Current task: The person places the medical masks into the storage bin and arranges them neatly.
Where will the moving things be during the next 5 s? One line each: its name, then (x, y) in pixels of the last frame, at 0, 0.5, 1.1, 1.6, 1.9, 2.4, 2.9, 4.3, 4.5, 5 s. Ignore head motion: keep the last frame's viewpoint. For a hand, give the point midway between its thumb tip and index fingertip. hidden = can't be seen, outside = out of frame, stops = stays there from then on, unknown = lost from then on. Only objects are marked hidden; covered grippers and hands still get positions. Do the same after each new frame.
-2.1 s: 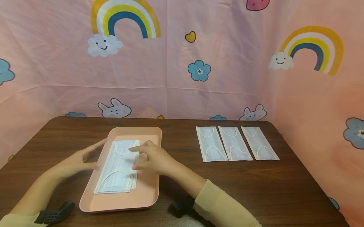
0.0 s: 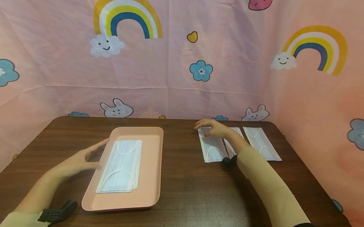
light blue medical mask: (213, 144) (212, 145) (209, 146) (209, 149) (207, 150) (206, 152) (199, 152) (190, 140) (189, 138) (183, 136)
right hand: (194, 133) (194, 136) (194, 137) (193, 137) (193, 138) (194, 141) (196, 140) (193, 131) (192, 129) (185, 132)

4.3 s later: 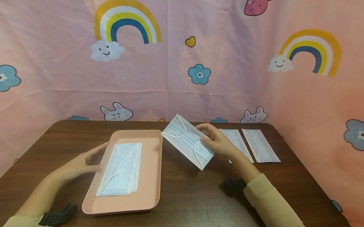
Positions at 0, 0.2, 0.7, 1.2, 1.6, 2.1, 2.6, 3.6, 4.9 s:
light blue medical mask: (189, 141) (188, 139) (182, 137) (169, 141) (153, 144) (139, 150) (129, 155) (118, 164) (119, 165)
right hand: (192, 133) (191, 131) (184, 134) (169, 138) (153, 140) (138, 144) (126, 147) (118, 157) (121, 165)

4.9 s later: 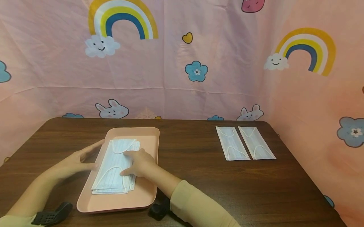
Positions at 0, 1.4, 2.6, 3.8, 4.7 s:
right hand: (117, 163) (130, 164) (187, 144) (215, 132) (213, 140)

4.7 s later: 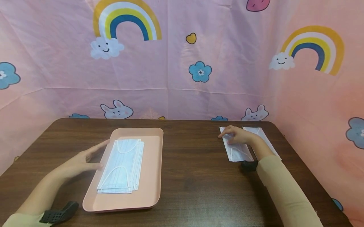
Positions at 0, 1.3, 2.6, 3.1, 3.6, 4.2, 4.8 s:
light blue medical mask: (236, 144) (230, 152) (221, 147) (213, 143) (210, 138) (201, 137) (183, 136)
right hand: (217, 140) (216, 144) (217, 138) (215, 138) (210, 137) (201, 135) (182, 134)

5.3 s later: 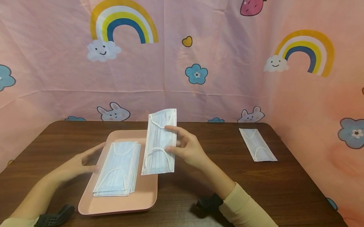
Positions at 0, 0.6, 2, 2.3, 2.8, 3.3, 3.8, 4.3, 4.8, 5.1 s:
light blue medical mask: (160, 142) (138, 154) (116, 165) stops
right hand: (159, 139) (134, 149) (112, 159) (114, 161) (116, 165) (116, 166) (116, 162) (128, 167) (155, 160) (175, 154)

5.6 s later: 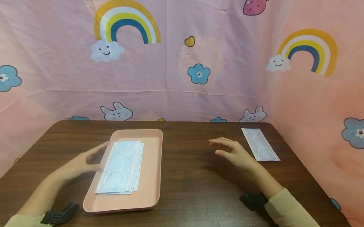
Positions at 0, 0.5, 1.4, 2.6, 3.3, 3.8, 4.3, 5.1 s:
light blue medical mask: (260, 144) (260, 144) (260, 144) (259, 145) (259, 146) (257, 147) (257, 148) (252, 153)
right hand: (207, 146) (227, 138) (242, 136) (240, 143) stops

